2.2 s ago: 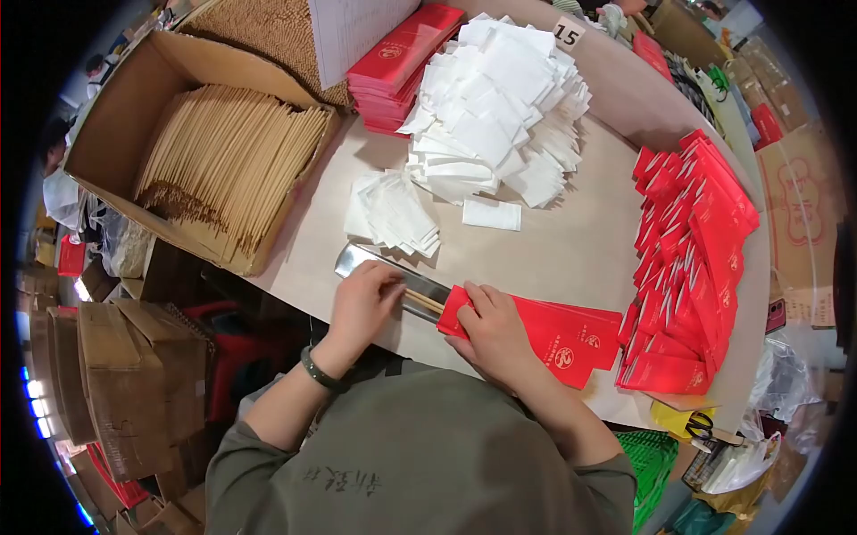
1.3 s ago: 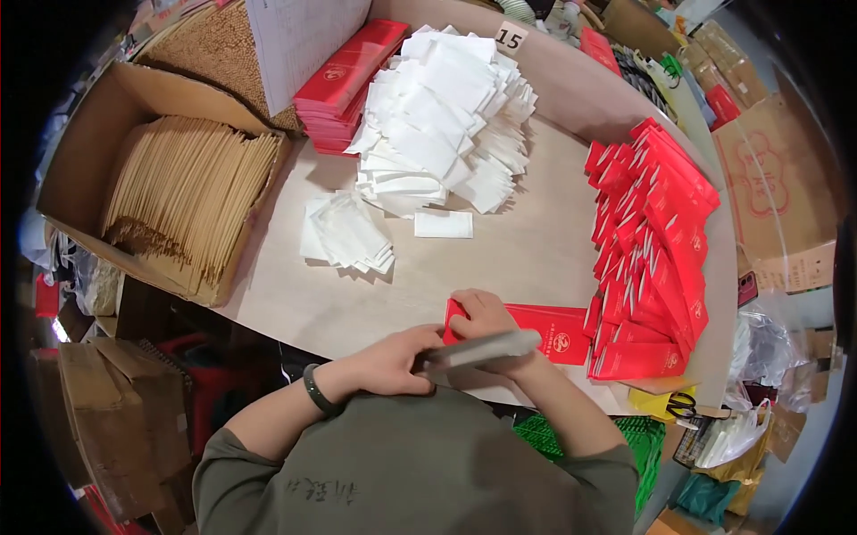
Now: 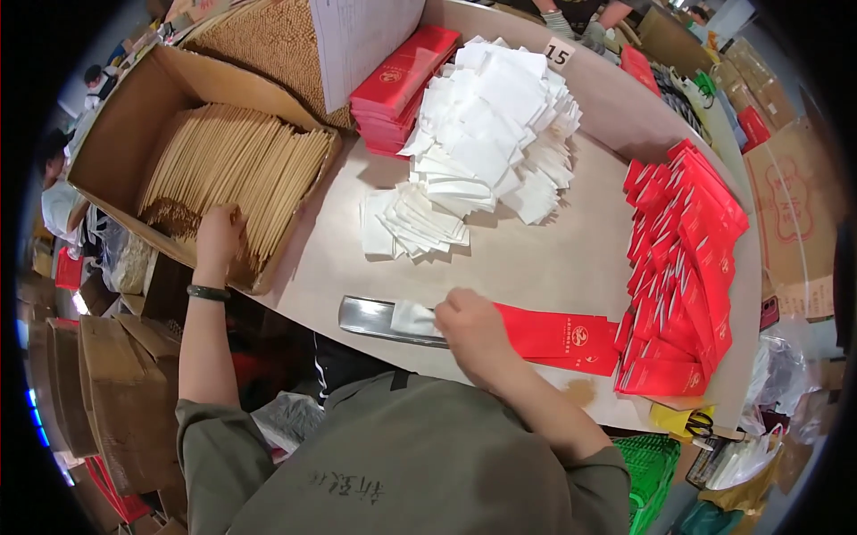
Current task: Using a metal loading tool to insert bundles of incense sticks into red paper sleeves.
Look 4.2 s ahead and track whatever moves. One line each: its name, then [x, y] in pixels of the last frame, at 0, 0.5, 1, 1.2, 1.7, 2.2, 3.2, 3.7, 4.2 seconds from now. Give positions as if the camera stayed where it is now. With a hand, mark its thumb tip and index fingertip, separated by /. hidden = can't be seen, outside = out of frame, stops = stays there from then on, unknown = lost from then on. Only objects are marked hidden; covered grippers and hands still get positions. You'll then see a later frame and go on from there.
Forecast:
metal loading tool: [399, 321] [399, 321] [399, 321] [399, 321] [414, 312] [427, 302] [422, 323] [418, 318] [418, 318]
red paper sleeve: [533, 334] [531, 335] [542, 345] [515, 341] [530, 344] [712, 276] hidden hidden hidden
bundle of wooden sticks: hidden [211, 169] [394, 318] hidden hidden hidden hidden hidden hidden
white folded packet: [416, 318] [442, 329] [442, 329] hidden hidden hidden hidden hidden hidden
left hand: [238, 209]/[230, 197] [203, 229]/[195, 210] [328, 305]/[334, 302] [375, 315]/[375, 310] [406, 318]/[408, 287] [416, 333]/[402, 317] [420, 350]/[428, 302] [276, 200]/[263, 184] [229, 199]/[230, 198]
right hand: [440, 325]/[445, 318] [448, 339]/[455, 332] [469, 358]/[480, 342] [424, 343]/[430, 330] [427, 331]/[432, 318] [786, 248]/[787, 252] [487, 324]/[498, 334] [457, 226]/[461, 228] [459, 337]/[468, 337]

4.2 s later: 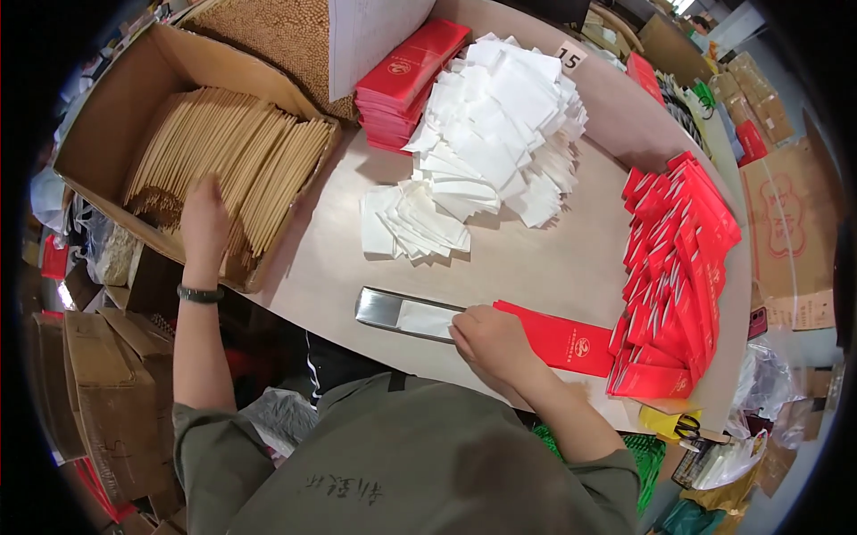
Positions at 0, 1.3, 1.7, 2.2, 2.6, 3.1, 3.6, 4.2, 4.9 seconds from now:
metal loading tool: [412, 316] [411, 311] [514, 351] [424, 325] [420, 315] stops
red paper sleeve: [546, 340] [566, 330] hidden hidden hidden hidden hidden hidden hidden
red paper sleeve: hidden hidden [572, 345] [561, 340] [548, 340] [548, 340] [548, 340] [531, 344] [551, 336]
bundle of wooden sticks: hidden hidden hidden hidden hidden hidden [333, 228] [438, 323] hidden
left hand: [218, 191]/[219, 189] [409, 327]/[405, 295] [476, 380]/[490, 348] [424, 349]/[434, 299] [284, 218]/[277, 203] [225, 201]/[226, 200] [321, 283]/[328, 283] [419, 322]/[412, 315] [425, 339]/[424, 299]
right hand: [458, 337]/[467, 337] [490, 325]/[494, 317] [498, 362]/[510, 328] [487, 319]/[495, 324] [470, 250]/[475, 251] [460, 285]/[462, 284] [448, 271]/[457, 269] [466, 359]/[480, 340] [470, 346]/[477, 333]

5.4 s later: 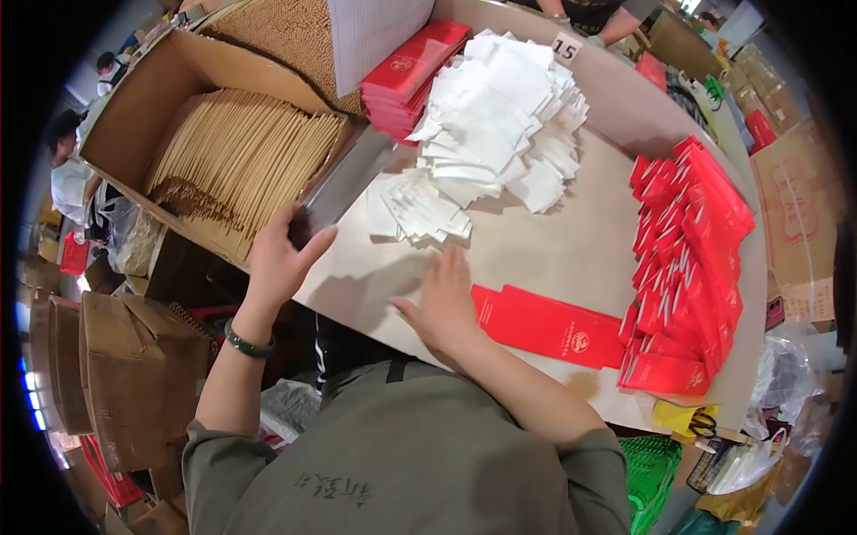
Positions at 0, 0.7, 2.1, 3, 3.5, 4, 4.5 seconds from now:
metal loading tool: [343, 185] [524, 309] [424, 299] stops
bundle of wooden sticks: hidden hidden hidden hidden [411, 278] [431, 296] hidden
white folded packet: hidden hidden hidden [443, 248] [442, 296] hidden hidden
left hand: [333, 233]/[306, 216] [491, 355]/[504, 321] [418, 216]/[423, 195] [235, 207]/[233, 203] [366, 278]/[373, 272] [389, 295]/[391, 291] [474, 297]/[474, 284]
right hand: [397, 307]/[426, 260] [517, 346]/[524, 307] [455, 249]/[455, 242] [474, 271]/[473, 262] [482, 328]/[481, 301] [487, 339]/[502, 327] [484, 332]/[494, 316]

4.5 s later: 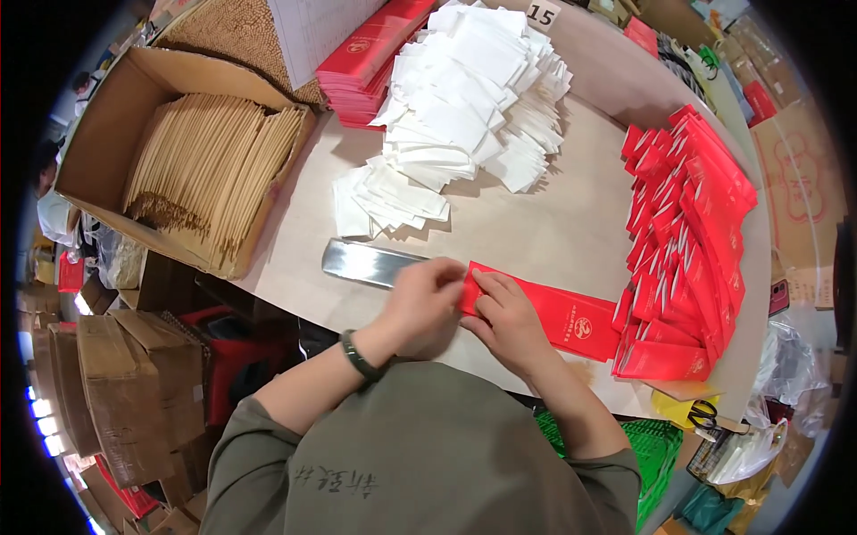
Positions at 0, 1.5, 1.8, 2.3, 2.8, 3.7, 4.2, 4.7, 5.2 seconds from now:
metal loading tool: [382, 266] [382, 266] [418, 302] [440, 306] [409, 314] [395, 304] [410, 312] [404, 292] [368, 290]
red paper sleeve: hidden hidden hidden [538, 315] [505, 318] [518, 322] [544, 309] [521, 311] [519, 320]
left hand: [457, 287]/[457, 273] [495, 297]/[504, 281] [408, 323]/[408, 282] [437, 340]/[454, 309] [403, 359]/[429, 318] [395, 335]/[411, 284] [411, 336]/[415, 284] [410, 323]/[417, 276] [227, 211]/[226, 211]
right hand: [469, 323]/[479, 307] [485, 331]/[495, 313] [477, 316]/[479, 296] [599, 286]/[606, 253] [435, 340]/[435, 314] [437, 312]/[448, 315] [486, 303]/[492, 310] [484, 334]/[499, 313] [450, 207]/[453, 206]

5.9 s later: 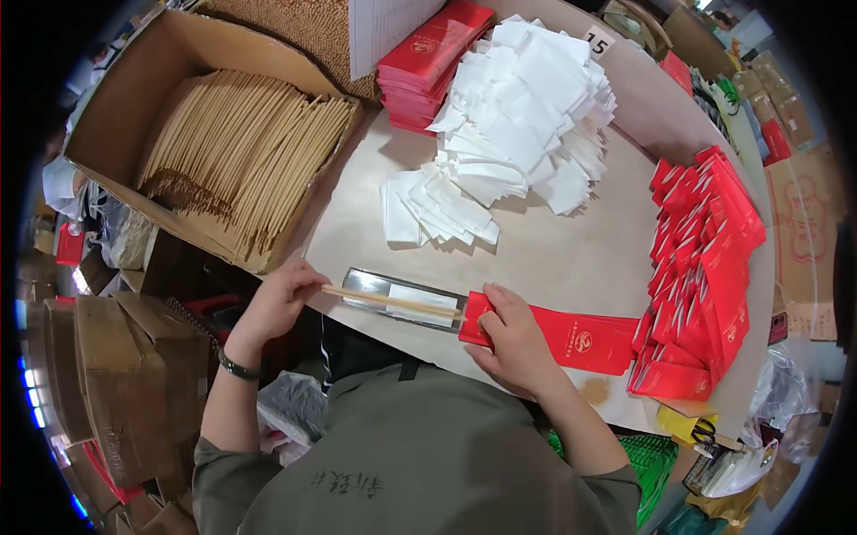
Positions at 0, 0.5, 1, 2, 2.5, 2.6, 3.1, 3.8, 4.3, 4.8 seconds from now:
metal loading tool: [407, 300] [407, 300] [422, 237] [436, 327] [431, 309] [443, 310] [433, 303] [433, 303] [433, 303] [422, 294]
red paper sleeve: [552, 336] [527, 335] hidden hidden hidden hidden hidden hidden hidden hidden
red paper sleeve: hidden hidden [566, 338] [549, 339] [572, 331] [570, 336] [566, 342] [558, 342] [546, 347] [579, 337]
bundle of wooden sticks: [391, 302] [436, 296] hidden hidden hidden hidden hidden hidden hidden hidden
bundle of wooden sticks: hidden hidden hidden hidden hidden hidden hidden [418, 304] [447, 299] hidden
left hand: [312, 282]/[317, 278] [430, 297]/[428, 282] [402, 296]/[385, 274] [441, 354]/[459, 309] [420, 338]/[431, 282] [436, 336]/[457, 289] [249, 191]/[245, 186] [343, 291]/[345, 289] [417, 291]/[416, 282] [402, 301]/[409, 273]
right hand: [472, 341]/[488, 326] [460, 341]/[474, 312] [651, 242]/[658, 260] [468, 330]/[477, 334] [498, 303]/[503, 310] [482, 316]/[488, 321] [495, 235]/[500, 232] [476, 344]/[493, 333] [475, 343]/[490, 319] [490, 320]/[494, 318]

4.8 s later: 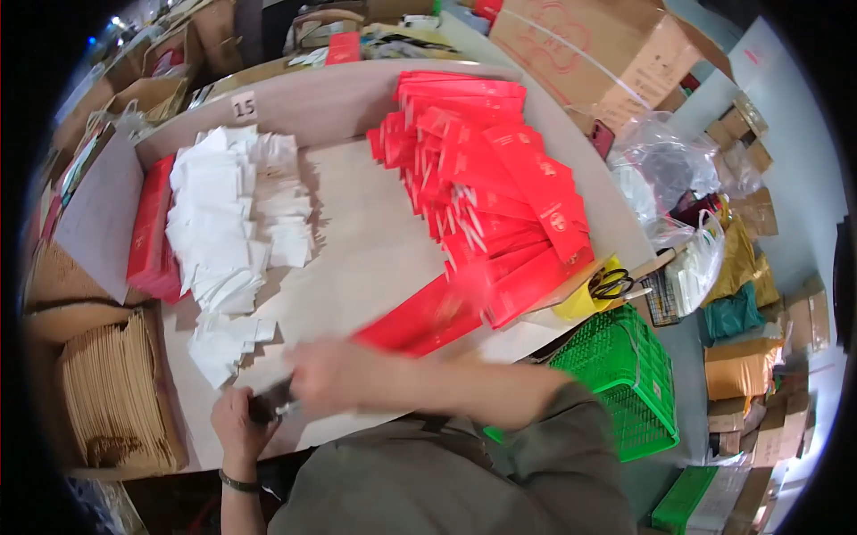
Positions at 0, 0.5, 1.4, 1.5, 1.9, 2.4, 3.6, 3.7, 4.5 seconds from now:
metal loading tool: [272, 403] [351, 372] [291, 404] [291, 404] [291, 404] [291, 404] [374, 357] [350, 355] [282, 407]
red paper sleeve: hidden [404, 334] [389, 345] [389, 345] [389, 345] [381, 354] [487, 230] [487, 230] [479, 303]
red paper sleeve: hidden hidden hidden hidden hidden hidden [409, 328] [407, 330] [379, 347]
bundle of wooden sticks: hidden hidden hidden hidden [117, 401] [296, 399] hidden hidden hidden
left hand: [270, 416]/[250, 396] [351, 421]/[344, 390] [140, 402]/[130, 397] [143, 407]/[135, 401] [127, 414]/[124, 409] [282, 415]/[280, 407] [362, 413]/[358, 380] [342, 407]/[330, 380] [362, 399]/[338, 341]
right hand: [310, 388]/[310, 384] [362, 389]/[353, 363] [265, 318]/[269, 315] [265, 317]/[270, 314] [312, 392]/[311, 388] [331, 409]/[323, 389] [366, 378]/[360, 355] [359, 377]/[360, 355] [385, 313]/[396, 305]

